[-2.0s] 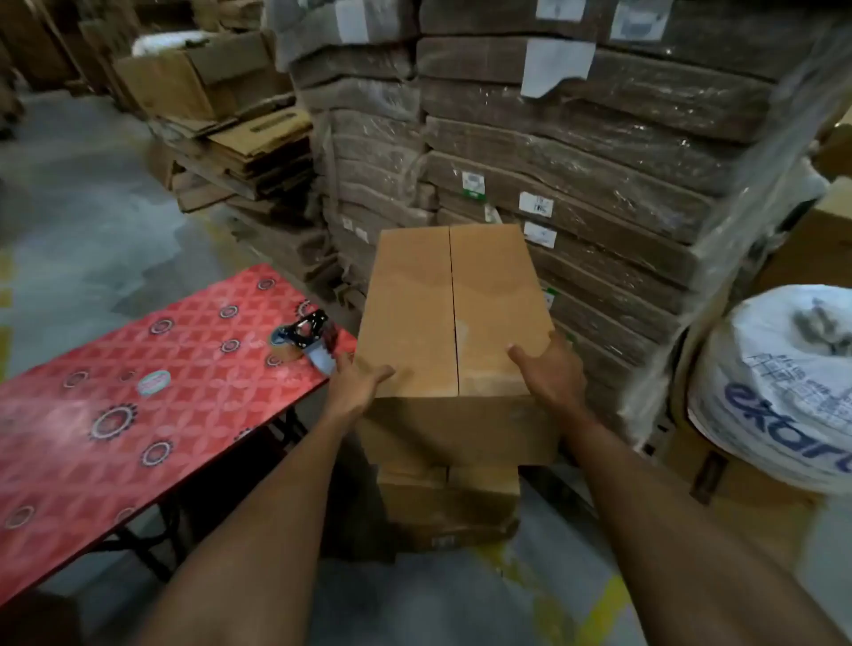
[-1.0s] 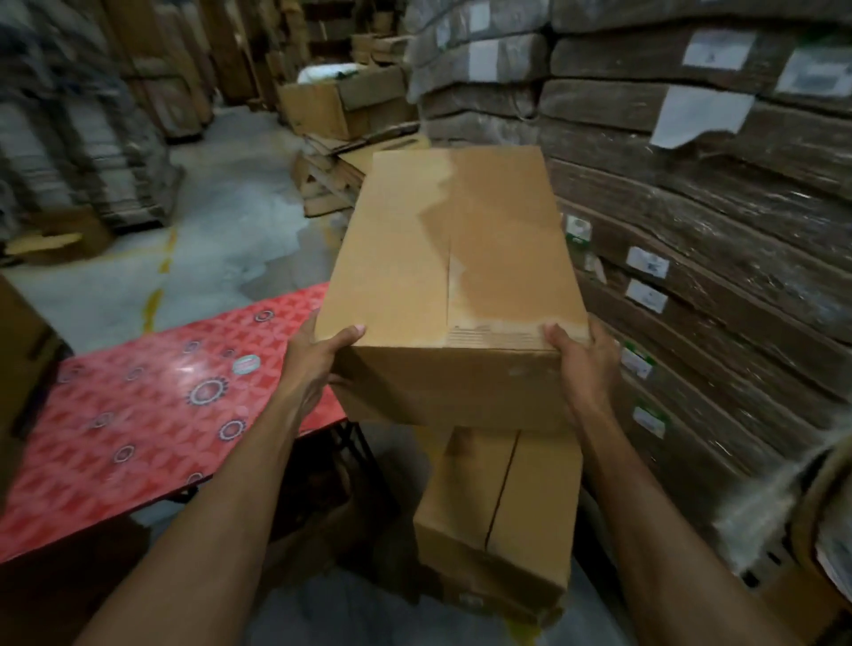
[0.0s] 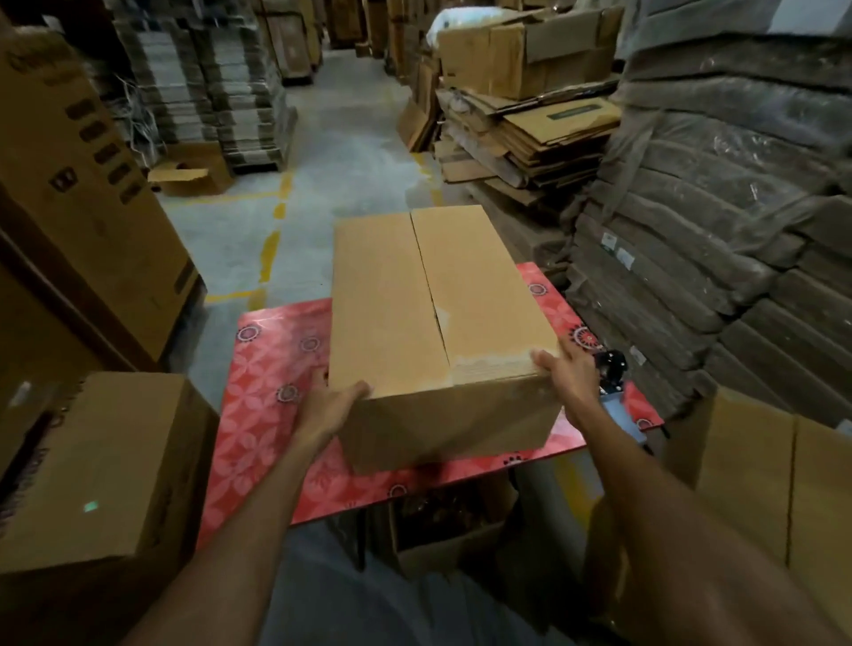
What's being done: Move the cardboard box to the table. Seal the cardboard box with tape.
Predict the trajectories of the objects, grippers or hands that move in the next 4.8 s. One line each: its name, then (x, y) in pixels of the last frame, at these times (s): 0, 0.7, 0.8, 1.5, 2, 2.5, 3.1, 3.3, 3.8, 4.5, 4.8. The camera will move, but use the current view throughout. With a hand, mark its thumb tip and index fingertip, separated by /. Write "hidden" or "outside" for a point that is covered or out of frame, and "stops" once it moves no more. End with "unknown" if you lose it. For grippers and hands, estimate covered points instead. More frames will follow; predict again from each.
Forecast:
brown cardboard box: (437, 333) (411, 346) (409, 346) (475, 362) (505, 371) (505, 371) (505, 371) (505, 371) (505, 371) (505, 371) (493, 370)
tape dispenser gun with clear tape roll: (608, 380) (594, 375) (593, 379) (551, 182) (420, 188) (422, 193) (436, 224) (442, 222) (440, 234) (434, 230) (457, 261)
left hand: (372, 380)/(347, 367) (410, 316)/(390, 290) (407, 316)/(387, 291) (456, 344)/(430, 330) (388, 212)/(398, 227) (400, 226)/(403, 229) (394, 203)/(392, 207) (401, 209)/(399, 217) (407, 219)/(397, 228) (413, 243)/(409, 227) (421, 219)/(412, 226)
right hand: (536, 350)/(549, 329) (592, 413)/(608, 418) (595, 423)/(604, 424) (540, 223)/(545, 224) (421, 232)/(425, 234) (419, 235)/(424, 237) (427, 259)/(437, 268) (433, 256)/(437, 261) (438, 265)/(445, 276) (438, 264)/(438, 264) (468, 298)/(467, 294)

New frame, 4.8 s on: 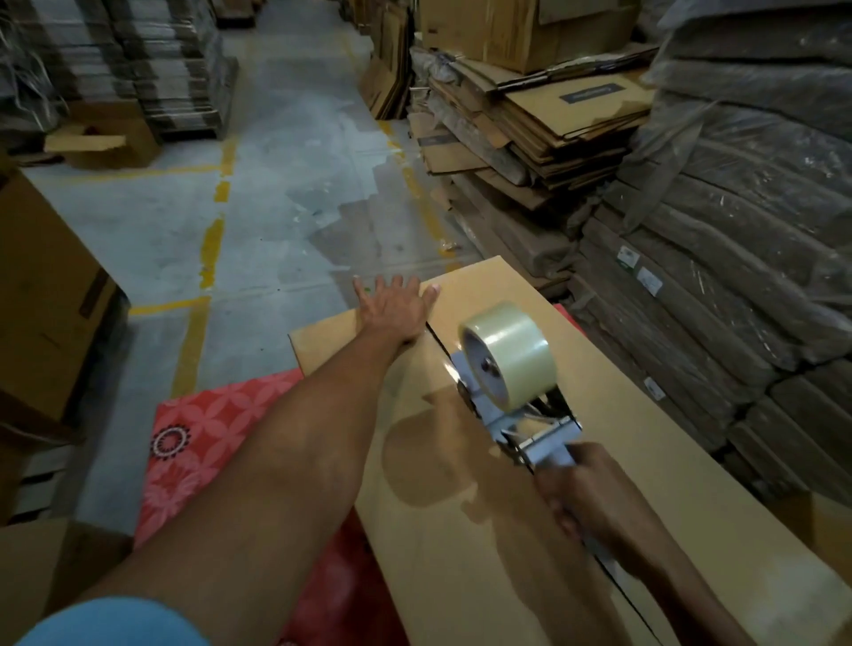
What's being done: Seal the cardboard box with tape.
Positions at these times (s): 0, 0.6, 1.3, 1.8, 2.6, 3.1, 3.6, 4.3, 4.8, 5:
brown cardboard box: (519, 466) (483, 450) (467, 435) (456, 433) (451, 416) (454, 424) (447, 428) (448, 424) (440, 408) (442, 412)
tape dispenser gun with clear tape roll: (513, 400) (471, 365) (541, 463) (552, 487) (627, 574) outside outside outside outside outside
left hand: (432, 287)/(413, 288) (404, 329)/(391, 268) (464, 351)/(426, 305) (455, 410)/(442, 345) (507, 472)/(479, 396) (534, 468)/(497, 409) (544, 537)/(540, 465) (598, 607)/(628, 544) (574, 576)/(596, 510) (618, 598)/(598, 506)
right hand: (538, 477)/(547, 491) (491, 447)/(492, 452) (574, 571)/(578, 580) (596, 607)/(586, 595) outside outside outside outside outside outside

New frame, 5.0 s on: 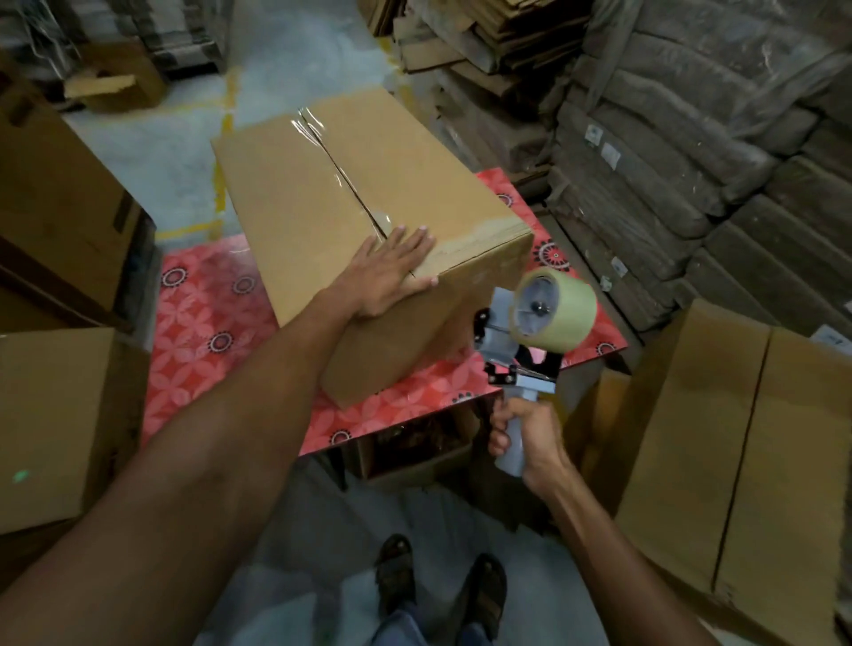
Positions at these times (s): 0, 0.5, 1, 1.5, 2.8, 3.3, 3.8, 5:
brown cardboard box: (369, 233) (364, 233) (362, 233) (376, 247) (392, 255) (387, 254) (384, 263) (332, 267)
tape dispenser gun with clear tape roll: (530, 344) (586, 296) (560, 298) stops
left hand: (432, 281)/(431, 235) (438, 298)/(423, 238) (434, 285)/(425, 240) (373, 212)/(362, 192) (320, 151)/(319, 130) (331, 174)/(327, 152) (367, 213)/(363, 186) (368, 253)/(336, 227)
right hand: (496, 417)/(500, 413) (558, 339)/(581, 351) (552, 341)/(575, 341) (408, 196)/(403, 195) (317, 173)/(330, 156) (353, 225)/(362, 208) (368, 257)/(382, 234) (387, 318)/(431, 266)

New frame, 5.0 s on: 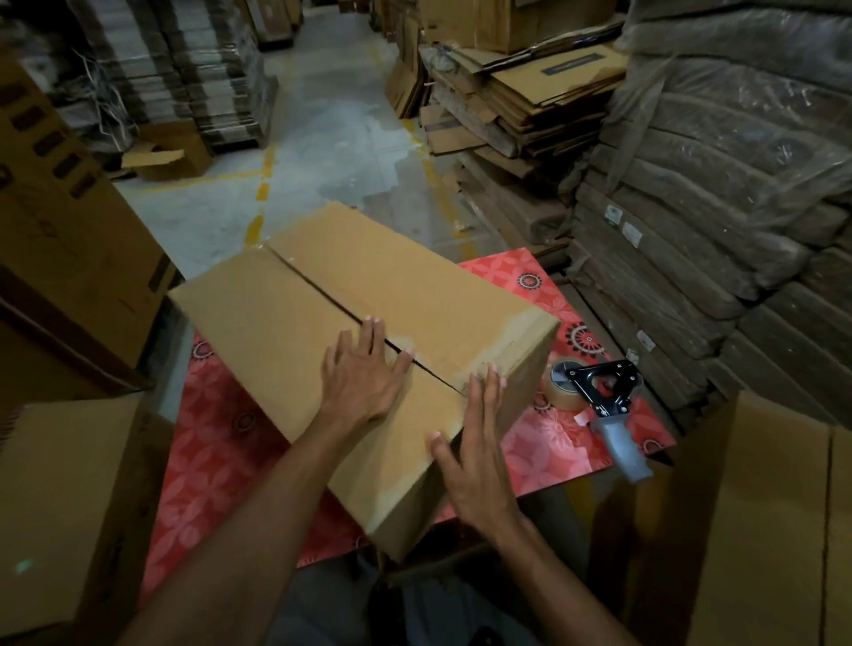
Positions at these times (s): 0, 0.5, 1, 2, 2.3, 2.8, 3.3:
brown cardboard box: (366, 353) (332, 368) (320, 369) (329, 361) (326, 348) stops
tape dispenser gun with clear tape roll: (602, 397) (602, 397) (602, 397) (610, 297) (561, 198) (496, 240) (518, 241)
left hand: (408, 349)/(375, 319) (447, 366)/(432, 320) (501, 330)/(460, 293) (522, 317)/(504, 280) (470, 219)/(499, 258) (450, 271)/(454, 274) (456, 232)/(461, 230)
right hand: (432, 427)/(476, 371) (468, 362)/(500, 323) (483, 313)/(497, 279) (603, 346)/(607, 348) (543, 283)/(539, 278) (477, 316)/(495, 309) (498, 301)/(503, 308)

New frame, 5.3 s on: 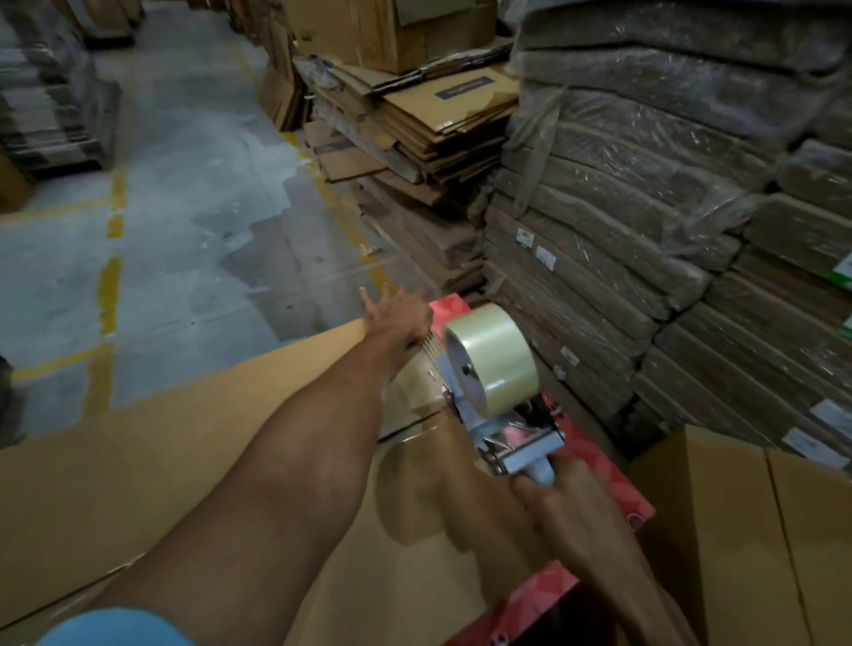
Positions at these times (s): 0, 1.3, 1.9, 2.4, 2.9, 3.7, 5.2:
brown cardboard box: (273, 513) (218, 522) (237, 528) (239, 540) (237, 552) (267, 535) (255, 518)
tape dispenser gun with clear tape roll: (497, 400) (511, 401) (581, 510) (609, 544) (580, 534) (554, 470) (568, 471)
left hand: (431, 314)/(426, 290) (451, 387)/(467, 347) (484, 376)/(465, 392) (548, 467)/(505, 441) (547, 450)/(530, 450) (587, 565)/(547, 500) (419, 328)/(428, 302)
right hand: (511, 477)/(520, 508) (532, 497)/(531, 504) (631, 645)/outside outside outside (573, 549)/(591, 517) (417, 398)/(429, 354)

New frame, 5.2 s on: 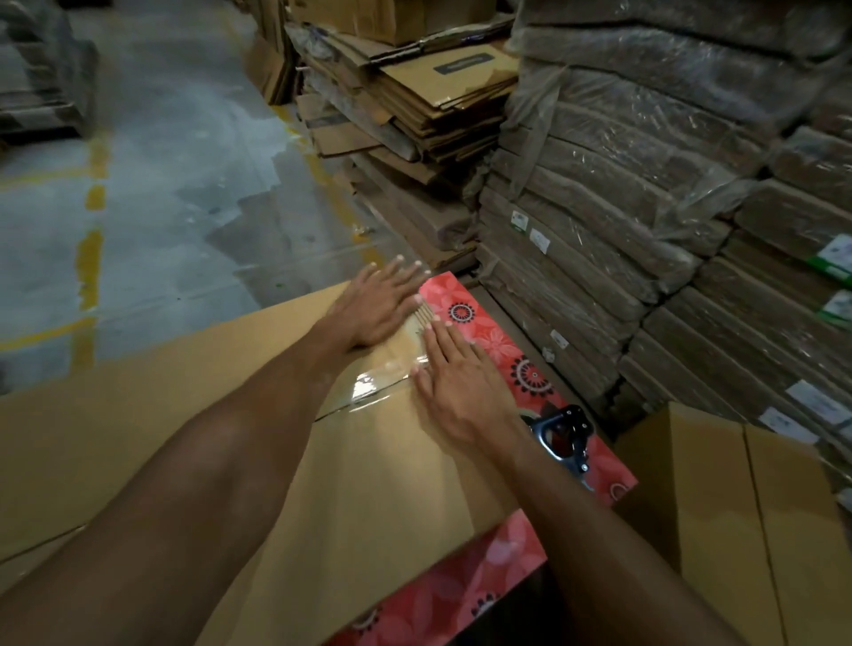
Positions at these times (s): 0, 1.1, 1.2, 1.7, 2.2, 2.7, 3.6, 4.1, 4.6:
brown cardboard box: (253, 480) (212, 554) (224, 562) (268, 561) (232, 563) (136, 580) (173, 574) outside (226, 618)
left hand: (419, 298)/(428, 273) (470, 423)/(470, 374) (470, 423)/(470, 374) (311, 497)/(285, 439) outside outside (287, 554)/(270, 489) (439, 552)/(369, 484) (449, 483)/(388, 417)
right hand: (418, 363)/(429, 322) (482, 475)/(493, 417) (504, 507)/(509, 445) (472, 577)/(543, 509) outside/(341, 524) outside/(252, 641) outside (549, 562)/(503, 530) (562, 503)/(585, 493)

